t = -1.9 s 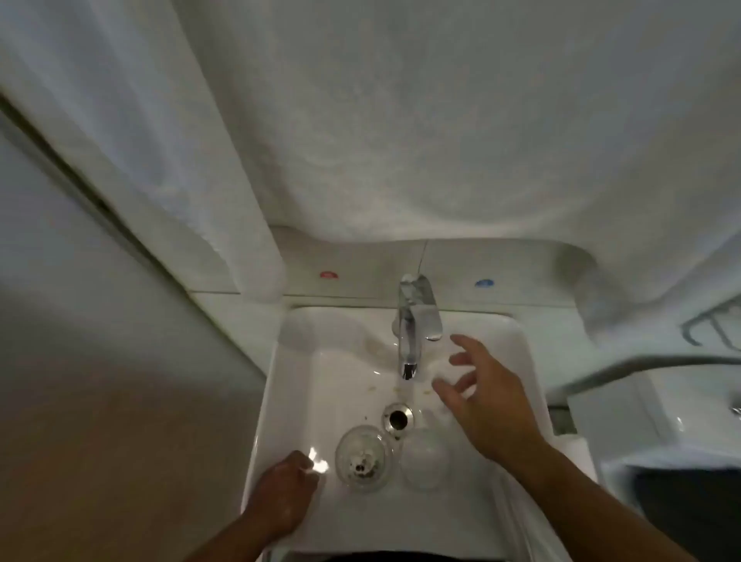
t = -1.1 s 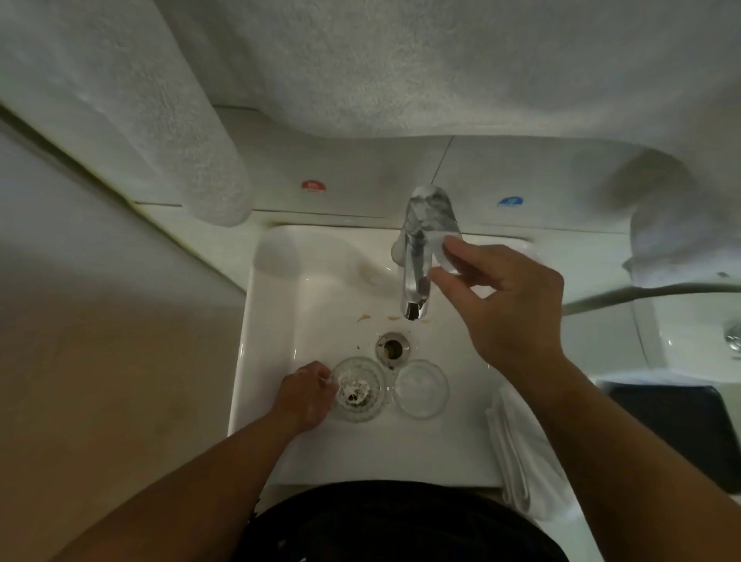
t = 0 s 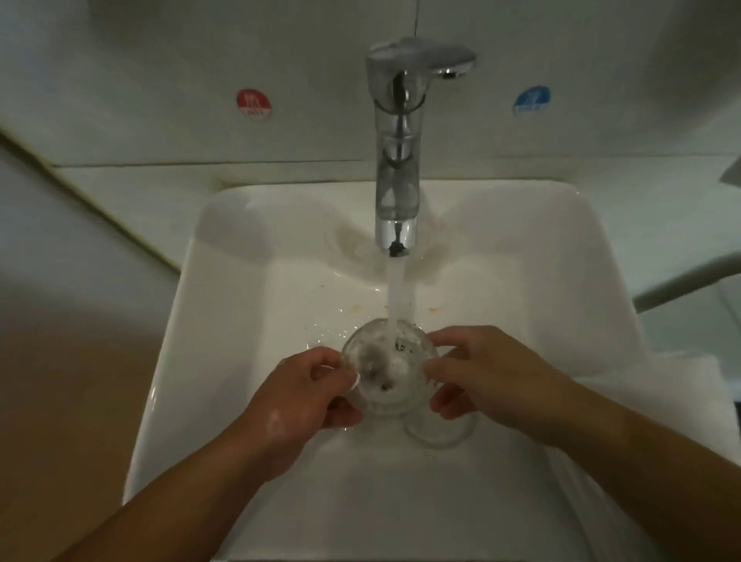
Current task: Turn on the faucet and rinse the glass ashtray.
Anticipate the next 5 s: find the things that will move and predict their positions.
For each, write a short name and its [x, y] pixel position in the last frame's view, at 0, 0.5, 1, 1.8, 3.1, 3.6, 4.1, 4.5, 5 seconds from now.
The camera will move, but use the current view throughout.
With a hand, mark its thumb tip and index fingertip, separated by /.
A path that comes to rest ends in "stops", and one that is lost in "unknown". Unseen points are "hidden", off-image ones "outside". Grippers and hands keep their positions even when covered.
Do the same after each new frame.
ribbed glass ashtray: [389, 366] [395, 359] [378, 314] [382, 342] [377, 336] [377, 330] [383, 332] [385, 334] [383, 325]
left hand: [353, 376]/[356, 384] [364, 371]/[371, 369] [370, 331]/[358, 276] [379, 351]/[385, 321] [353, 323]/[360, 319] [367, 351]/[371, 315] [383, 354]/[372, 304] [362, 347]/[380, 308] [366, 345]/[378, 306]
right hand: [424, 364]/[414, 351] [433, 365]/[429, 358] [404, 342]/[401, 322] [405, 359]/[404, 359] [407, 339]/[398, 351] [400, 338]/[387, 333] [413, 332]/[403, 329] [416, 327]/[413, 337] [416, 326]/[407, 331]

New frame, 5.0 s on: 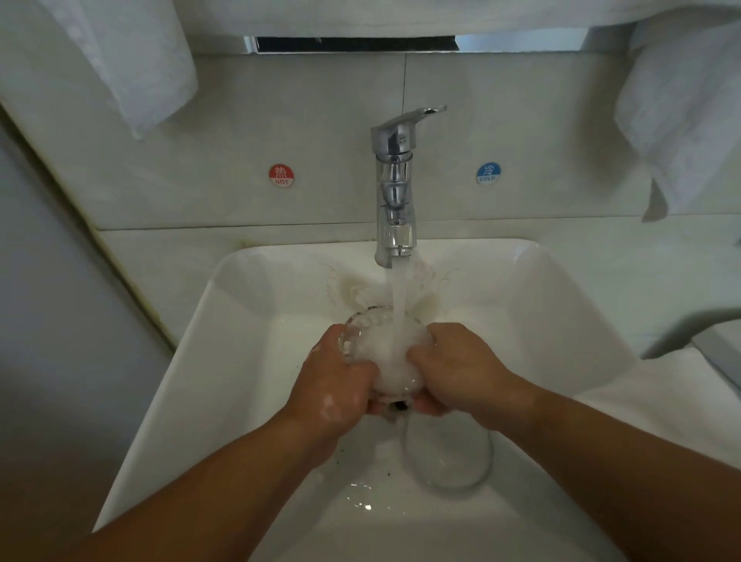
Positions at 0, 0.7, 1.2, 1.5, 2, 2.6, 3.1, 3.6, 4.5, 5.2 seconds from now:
ribbed glass ashtray: [387, 353] [391, 368] [388, 369] [388, 371] [387, 364] [367, 334] [377, 337] [383, 348] [383, 365] [387, 356]
left hand: [371, 375]/[381, 336] [369, 383]/[385, 349] [365, 382]/[383, 346] [367, 385]/[380, 343] [370, 377]/[383, 339] [339, 337]/[345, 281] [360, 341]/[359, 294] [363, 347]/[363, 305] [361, 373]/[383, 337] [369, 367]/[387, 326]
right hand: [419, 355]/[410, 363] [419, 353]/[419, 382] [419, 372]/[411, 384] [419, 383]/[399, 383] [424, 347]/[418, 371] [393, 368]/[381, 367] [390, 353]/[395, 342] [403, 335]/[416, 364] [423, 307]/[422, 307] [417, 95]/[411, 98]

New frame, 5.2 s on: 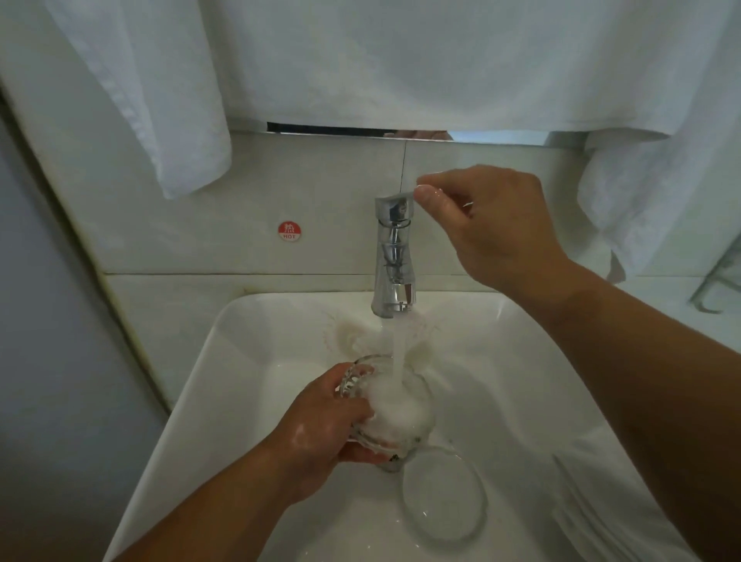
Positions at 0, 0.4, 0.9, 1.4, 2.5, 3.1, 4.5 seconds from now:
ribbed glass ashtray: [386, 404] [384, 402] [373, 387] [375, 375] [385, 372] [393, 373] [378, 359]
left hand: [368, 415]/[386, 375] [368, 416]/[384, 373] [342, 390]/[366, 348] [357, 372]/[354, 335] [375, 393]/[372, 334] [387, 393]/[376, 331] [375, 387]/[364, 359]
right hand: [420, 181]/[413, 180] [422, 190]/[419, 191] [424, 325]/[433, 311] [388, 379]/[385, 373] [389, 389]/[379, 370] [394, 387]/[378, 377] [403, 360]/[406, 350]

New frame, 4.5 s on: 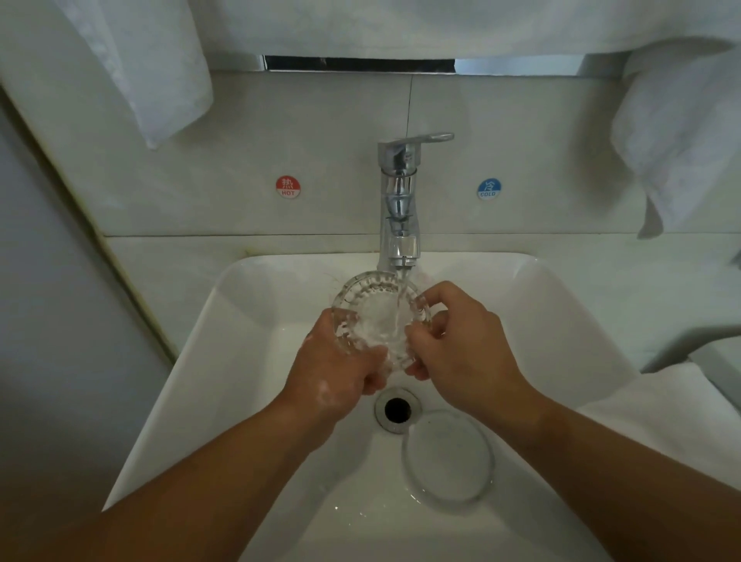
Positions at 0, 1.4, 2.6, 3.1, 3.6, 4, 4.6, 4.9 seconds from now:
ribbed glass ashtray: [381, 320] [388, 317] [388, 312] [398, 313] [401, 329] [399, 333] [407, 335] [389, 330]
left hand: [379, 348]/[368, 321] [397, 328]/[359, 290] [358, 320]/[360, 302] [385, 340]/[386, 312] [374, 337]/[384, 329] [379, 338]/[385, 337] [388, 340]/[388, 332] [367, 329]/[371, 332]
right hand: [408, 321]/[410, 309] [411, 313]/[411, 288] [413, 312]/[411, 292] [410, 317]/[409, 314] [415, 310]/[422, 338] [415, 327]/[409, 328] [412, 345]/[401, 339] [402, 359]/[389, 346]

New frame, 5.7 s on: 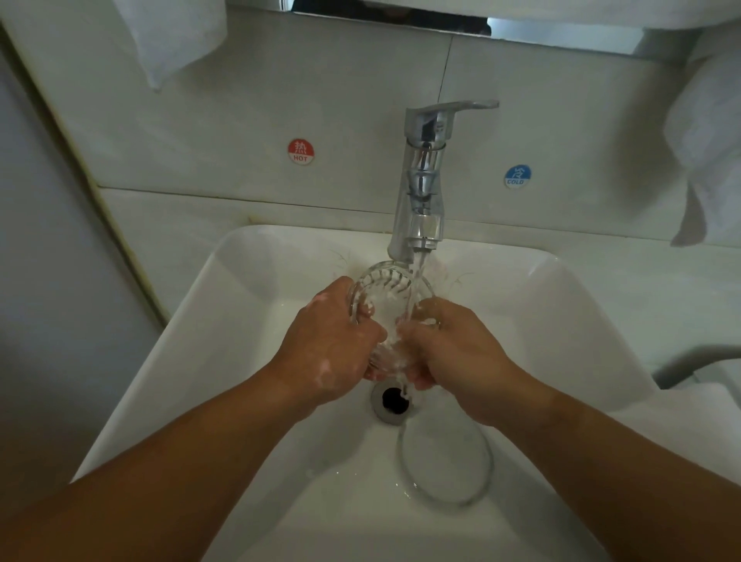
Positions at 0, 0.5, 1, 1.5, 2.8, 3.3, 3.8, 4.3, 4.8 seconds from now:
ribbed glass ashtray: [393, 315] [391, 322] [401, 317] [408, 324] [392, 335] [399, 337] stops
left hand: [380, 322]/[380, 306] [378, 333]/[391, 309] [381, 325]/[386, 320] [387, 332]/[393, 321] [371, 331]/[391, 338] [376, 334]/[392, 320] [380, 333]/[394, 308] [388, 338]/[402, 311] [387, 336]/[404, 314]
right hand: [403, 325]/[398, 329] [409, 314]/[408, 340] [415, 323]/[410, 333] [417, 328]/[410, 339] [411, 326]/[396, 315] [407, 312]/[420, 348] [416, 335]/[416, 342] [413, 330]/[415, 340] [413, 328]/[420, 341]

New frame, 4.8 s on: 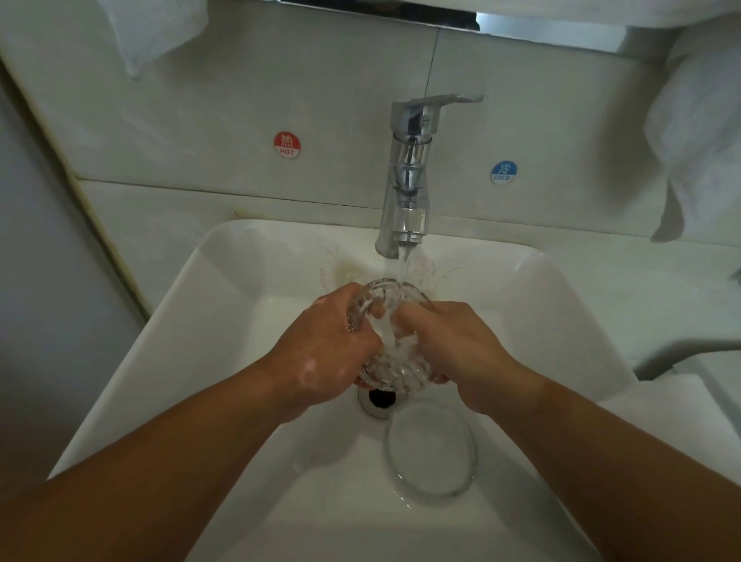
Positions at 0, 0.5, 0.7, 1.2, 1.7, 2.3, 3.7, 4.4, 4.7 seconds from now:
ribbed glass ashtray: [391, 333] [389, 332] [388, 333] [383, 317] [385, 322] [380, 310] [408, 306] [398, 315] [397, 315]
left hand: [374, 330]/[391, 308] [371, 332]/[388, 311] [369, 333]/[386, 309] [366, 318]/[378, 286] [361, 328]/[380, 294] [372, 312]/[367, 278] [407, 317]/[402, 308] [388, 302]/[377, 305] [384, 308]/[374, 306]
right hand: [400, 323]/[407, 335] [402, 325]/[404, 331] [405, 332]/[399, 330] [397, 303]/[397, 318] [396, 330]/[391, 327] [389, 324]/[385, 320] [434, 267]/[439, 292] [390, 307]/[416, 310] [389, 306]/[416, 312]

